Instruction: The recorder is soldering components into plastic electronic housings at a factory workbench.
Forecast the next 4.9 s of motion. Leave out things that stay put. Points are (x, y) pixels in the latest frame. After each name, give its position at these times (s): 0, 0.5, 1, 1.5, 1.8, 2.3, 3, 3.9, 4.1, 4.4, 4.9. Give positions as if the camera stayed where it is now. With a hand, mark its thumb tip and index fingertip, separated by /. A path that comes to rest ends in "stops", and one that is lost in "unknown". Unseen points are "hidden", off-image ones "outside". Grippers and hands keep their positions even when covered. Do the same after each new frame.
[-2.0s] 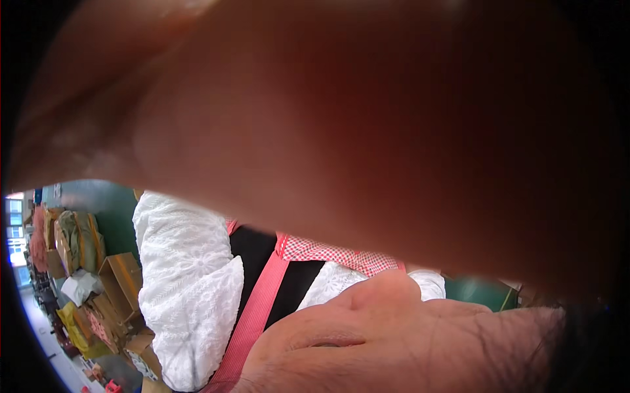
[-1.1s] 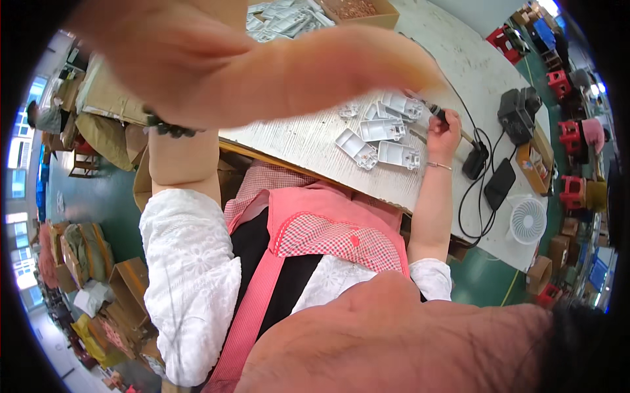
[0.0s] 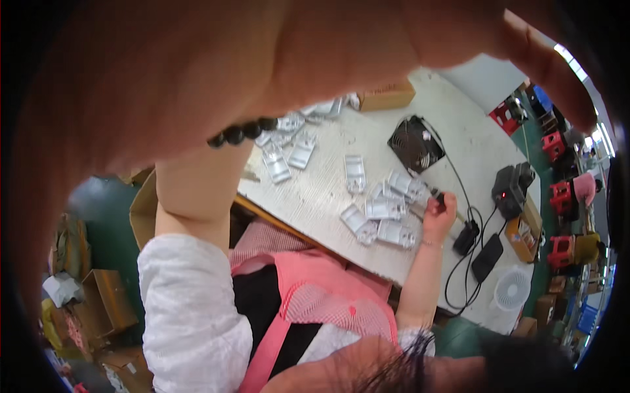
soldering iron: (439, 197) (439, 191) (439, 193) (440, 191) (440, 192) (441, 192) (445, 194) (447, 199) (447, 201) stops
white plastic housing: (354, 173) (354, 173) (354, 173) (354, 173) (354, 173) (354, 173) (361, 172) (408, 169) stops
white plastic housing: (382, 192) (382, 192) (382, 192) (382, 192) (382, 192) (382, 192) (382, 192) (382, 192) (382, 192) (382, 192) (399, 195)
left hand: (339, 52)/outside (344, 124)/(328, 45) (341, 119)/(334, 56) (326, 128)/(325, 84) (325, 135)/(326, 98) (325, 134)/(330, 107) (337, 164)/(350, 163) (316, 181)/(319, 148) (312, 160)/(313, 135) (344, 166)/(343, 126) (382, 237)/(409, 202)
right hand: (448, 198)/(446, 198) (447, 190)/(446, 191) (448, 193)/(446, 193) (449, 191)/(447, 191) (449, 192)/(447, 192) (448, 193)/(446, 193) (453, 195)/(450, 195) (455, 199)/(452, 200) (457, 202)/(453, 201) stops

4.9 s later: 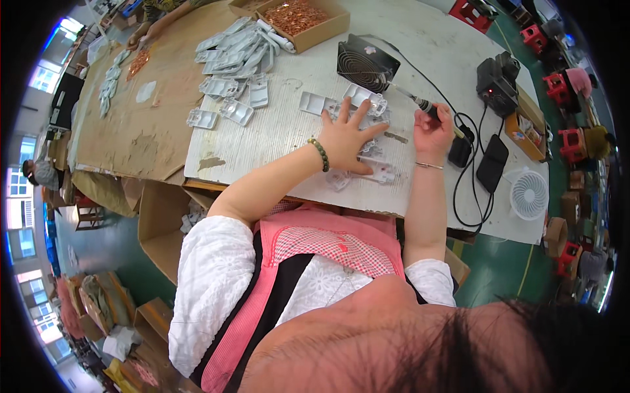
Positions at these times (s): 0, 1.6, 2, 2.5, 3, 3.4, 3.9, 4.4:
white plastic housing: (366, 99) (366, 99) (366, 99) (366, 99) (366, 99) (366, 99) (374, 111) (190, 175)
left hand: (368, 171)/(384, 126) (223, 154)/(222, 141) (206, 159)/(206, 148) (184, 173)/(182, 163) (173, 214)/(168, 212) (247, 154)/(239, 121) (372, 158)/(372, 133) (201, 180)/(185, 172)

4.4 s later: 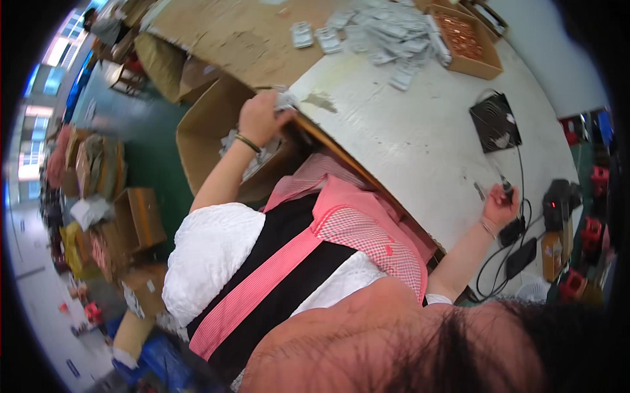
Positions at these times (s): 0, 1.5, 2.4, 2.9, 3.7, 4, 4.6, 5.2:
soldering iron: (508, 191) (498, 182) (492, 179) (491, 178) (489, 177) (496, 182) (493, 180) (490, 177)
white plastic housing: hidden (416, 77) (416, 77) (416, 77) (416, 77) (424, 74) (464, 138) (466, 139)
left hand: (291, 113)/(278, 95) (417, 71)/(418, 64) (444, 141)/(443, 133) (444, 140)/(443, 133) (443, 138)/(442, 133) (430, 98)/(425, 82) (442, 136)/(445, 133) unknown
right hand: (515, 195)/(514, 188) (504, 182)/(501, 182) (493, 173)/(490, 175) (489, 171)/(487, 172) (487, 170)/(484, 171) (497, 176)/(494, 176) (494, 174)/(491, 174) (489, 171)/(487, 170)

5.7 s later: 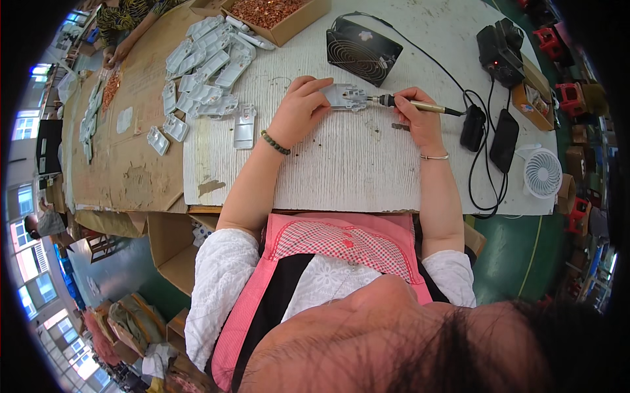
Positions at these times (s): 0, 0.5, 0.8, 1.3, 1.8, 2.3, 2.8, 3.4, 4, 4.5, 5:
soldering iron: (404, 102) (415, 101) (413, 99) (415, 99) (411, 101) (409, 102) (417, 100) (421, 98) (422, 99) (419, 97) (406, 101)
white plastic housing: (344, 96) (328, 72) (328, 72) (328, 72) (328, 72) (328, 72) (328, 72) hidden hidden hidden hidden
white plastic housing: hidden hidden hidden (340, 93) (342, 95) (342, 95) (338, 95) (323, 72) stops
white plastic housing: hidden hidden hidden (260, 69) (260, 69) (260, 69) (260, 69) (272, 75) (285, 76) (317, 86) (328, 95)
left hand: (326, 110)/(324, 106) (287, 82)/(277, 68) (248, 85)/(240, 80) (321, 106)/(322, 102) (324, 109)/(324, 105) (323, 108)/(324, 105) (325, 108)/(323, 96) (282, 82)/(278, 77) (298, 86)/(287, 65) (306, 75)/(303, 68) (320, 87)/(314, 86)
right hand: (396, 99)/(396, 99) (411, 95)/(408, 96) (410, 93)/(407, 95) (412, 93)/(408, 94) (406, 95)/(404, 96) (404, 96)/(403, 97) (409, 96)/(407, 97) (417, 93)/(414, 93) (417, 93)/(413, 94) (415, 93)/(412, 94) (400, 98)/(398, 96)

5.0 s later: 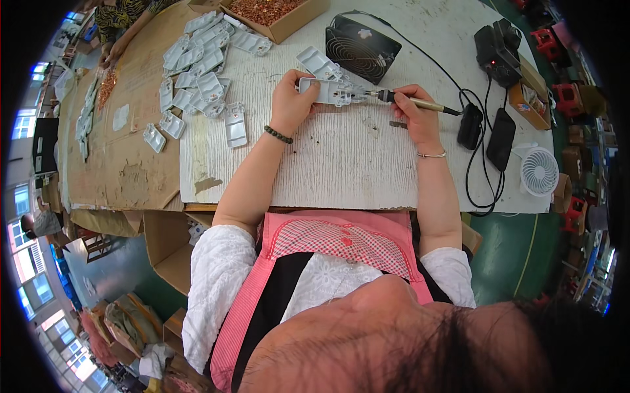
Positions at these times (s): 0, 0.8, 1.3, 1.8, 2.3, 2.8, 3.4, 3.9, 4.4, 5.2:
soldering iron: (404, 98) (398, 101) (398, 101) (420, 95) (419, 95) (418, 94) (414, 96) (408, 98) (405, 99) (422, 96)
white plastic housing: hidden hidden hidden hidden hidden (250, 73) (341, 91) (339, 92) (341, 91) (332, 89)
left hand: (318, 84)/(312, 83) (319, 85)/(312, 84) (319, 87)/(309, 82) (350, 136)/(340, 97) (204, 106)/(212, 75) (250, 88)/(240, 78) (329, 109)/(327, 100) (329, 110)/(325, 103) (329, 109)/(325, 104) (313, 103)/(320, 90)
right hand: (398, 95)/(396, 94) (392, 100)/(391, 97) (391, 99)/(390, 97) (420, 90)/(415, 89) (421, 90)/(415, 89) (418, 89)/(414, 88) (411, 91)/(408, 91) (402, 92)/(401, 93) (399, 96)/(399, 95) (421, 91)/(417, 90)

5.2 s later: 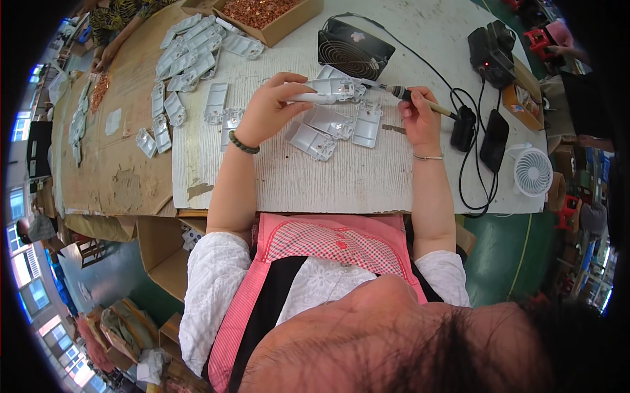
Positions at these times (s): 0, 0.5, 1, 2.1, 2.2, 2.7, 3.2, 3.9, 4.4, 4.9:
soldering iron: (415, 98) (404, 100) (400, 103) (402, 101) (404, 101) (402, 96) (405, 97) (403, 96) (401, 102) (403, 103)
white plastic housing: (325, 93) (338, 97) (337, 98) (329, 99) (327, 100) (327, 100) (327, 100) hidden hidden hidden
white plastic housing: (230, 128) (230, 128) (230, 128) (230, 128) (231, 126) (234, 117) (236, 103) (320, 95) (332, 98) (339, 93)
left hand: (306, 107)/(313, 94) (323, 115)/(323, 109) (323, 113)/(322, 109) (308, 115)/(314, 105) (276, 107)/(285, 91) (235, 121)/(235, 93) (236, 111)/(230, 84) (304, 91)/(304, 85) (319, 93)/(317, 86) (321, 91)/(320, 84)
right hand: (414, 93)/(410, 93) (399, 96)/(397, 96) (393, 99)/(393, 99) (395, 96)/(393, 99) (397, 94)/(395, 98) (395, 90)/(393, 93) (397, 91)/(395, 93) (398, 90)/(394, 93) (395, 97)/(393, 98) (394, 100)/(394, 102)

